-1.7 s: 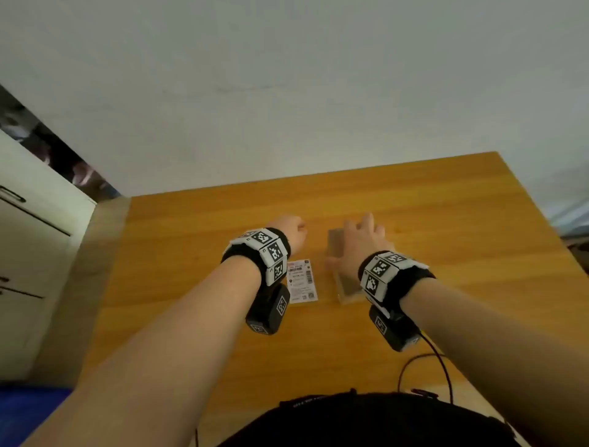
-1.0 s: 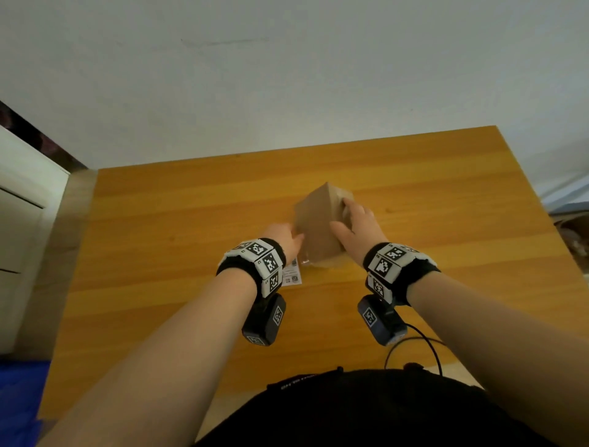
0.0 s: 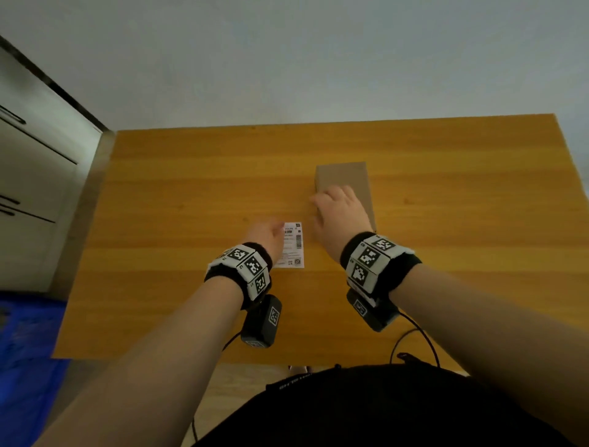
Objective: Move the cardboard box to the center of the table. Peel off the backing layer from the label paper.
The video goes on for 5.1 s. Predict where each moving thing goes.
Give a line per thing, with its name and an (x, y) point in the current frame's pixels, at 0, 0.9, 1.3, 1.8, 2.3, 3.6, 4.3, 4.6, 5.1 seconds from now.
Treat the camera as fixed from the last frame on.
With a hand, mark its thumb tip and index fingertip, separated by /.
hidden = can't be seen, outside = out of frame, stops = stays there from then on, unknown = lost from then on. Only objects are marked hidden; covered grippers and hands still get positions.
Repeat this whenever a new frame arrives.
printed shipping label: (291, 245) (274, 236) (271, 241) (269, 231) (292, 210) (293, 204) (301, 195) (298, 175) (300, 198)
white backing paper: hidden hidden hidden hidden hidden hidden (291, 187) (275, 181) (262, 214)
left hand: (280, 229)/(283, 220) (272, 259)/(273, 252) (269, 263)/(274, 257) (258, 208)/(251, 195) (277, 181)/(279, 180) (294, 166)/(294, 176) (280, 168)/(283, 176) (250, 176)/(255, 183) (249, 210)/(251, 212)
right hand: (317, 208)/(311, 194) (290, 248)/(282, 232) (287, 237)/(281, 228) (288, 217)/(273, 218) (289, 183)/(291, 184) (301, 163)/(296, 181) (304, 167)/(299, 177) (319, 165)/(310, 176) (321, 165)/(312, 166)

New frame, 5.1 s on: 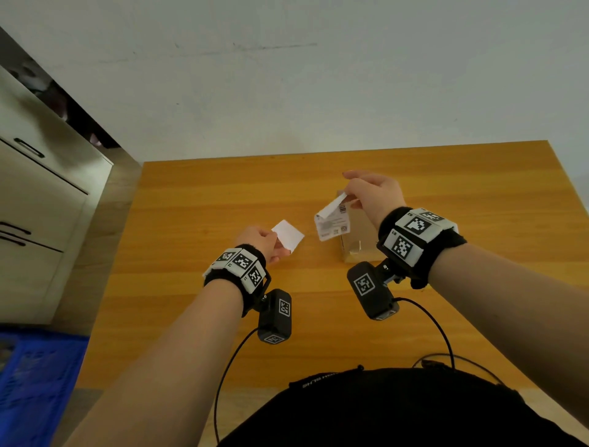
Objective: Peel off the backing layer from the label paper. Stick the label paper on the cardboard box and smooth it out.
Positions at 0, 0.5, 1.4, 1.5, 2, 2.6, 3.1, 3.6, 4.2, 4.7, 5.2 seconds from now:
printed shipping label: (332, 219) (341, 219) (371, 212) stops
white backing paper: (287, 236) (291, 233) (298, 226) stops
left hand: (276, 232)/(277, 234) (319, 214)/(318, 219) (365, 229)/(357, 200) (368, 231)/(360, 202) (360, 226)/(358, 200) (359, 225)/(357, 201) (360, 227)/(357, 200) (362, 229)/(356, 205) (362, 232)/(359, 222) stops
right hand: (348, 189)/(338, 190) (348, 190)/(347, 201) (382, 221)/(377, 193) (384, 223)/(377, 194) (379, 224)/(375, 192) (379, 226)/(375, 193) (382, 224)/(376, 192) (385, 228)/(382, 207) (387, 237)/(368, 210) (374, 229)/(370, 221) (369, 238)/(371, 222)

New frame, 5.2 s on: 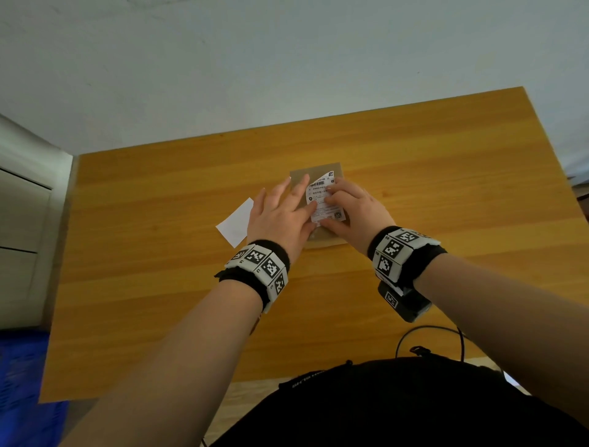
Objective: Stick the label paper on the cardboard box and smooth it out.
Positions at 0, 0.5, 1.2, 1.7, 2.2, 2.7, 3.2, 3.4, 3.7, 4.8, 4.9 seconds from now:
left hand: (314, 220)/(315, 205) (311, 228)/(312, 202) (315, 215)/(311, 203) (313, 213)/(308, 198) (317, 213)/(307, 188) (317, 216)/(312, 174) (314, 205)/(305, 177) (316, 201)/(305, 178) (309, 191)/(304, 179) (318, 222)/(305, 177) (318, 220)/(306, 176)
right hand: (322, 221)/(326, 202) (342, 211)/(326, 198) (332, 211)/(324, 199) (323, 207)/(316, 175) (329, 192)/(326, 163) (328, 190)/(326, 162) (326, 189)/(325, 161) (326, 189)/(325, 161) (326, 190)/(325, 162) (330, 201)/(328, 169) (331, 200)/(327, 171)

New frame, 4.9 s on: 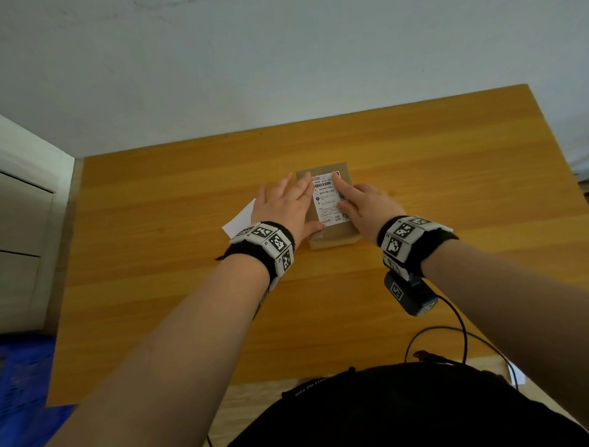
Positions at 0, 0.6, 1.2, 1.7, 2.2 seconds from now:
right hand: (338, 199)/(333, 171) (348, 223)/(340, 197) (329, 211)/(321, 182) (324, 213)/(330, 174) (345, 211)/(332, 185)

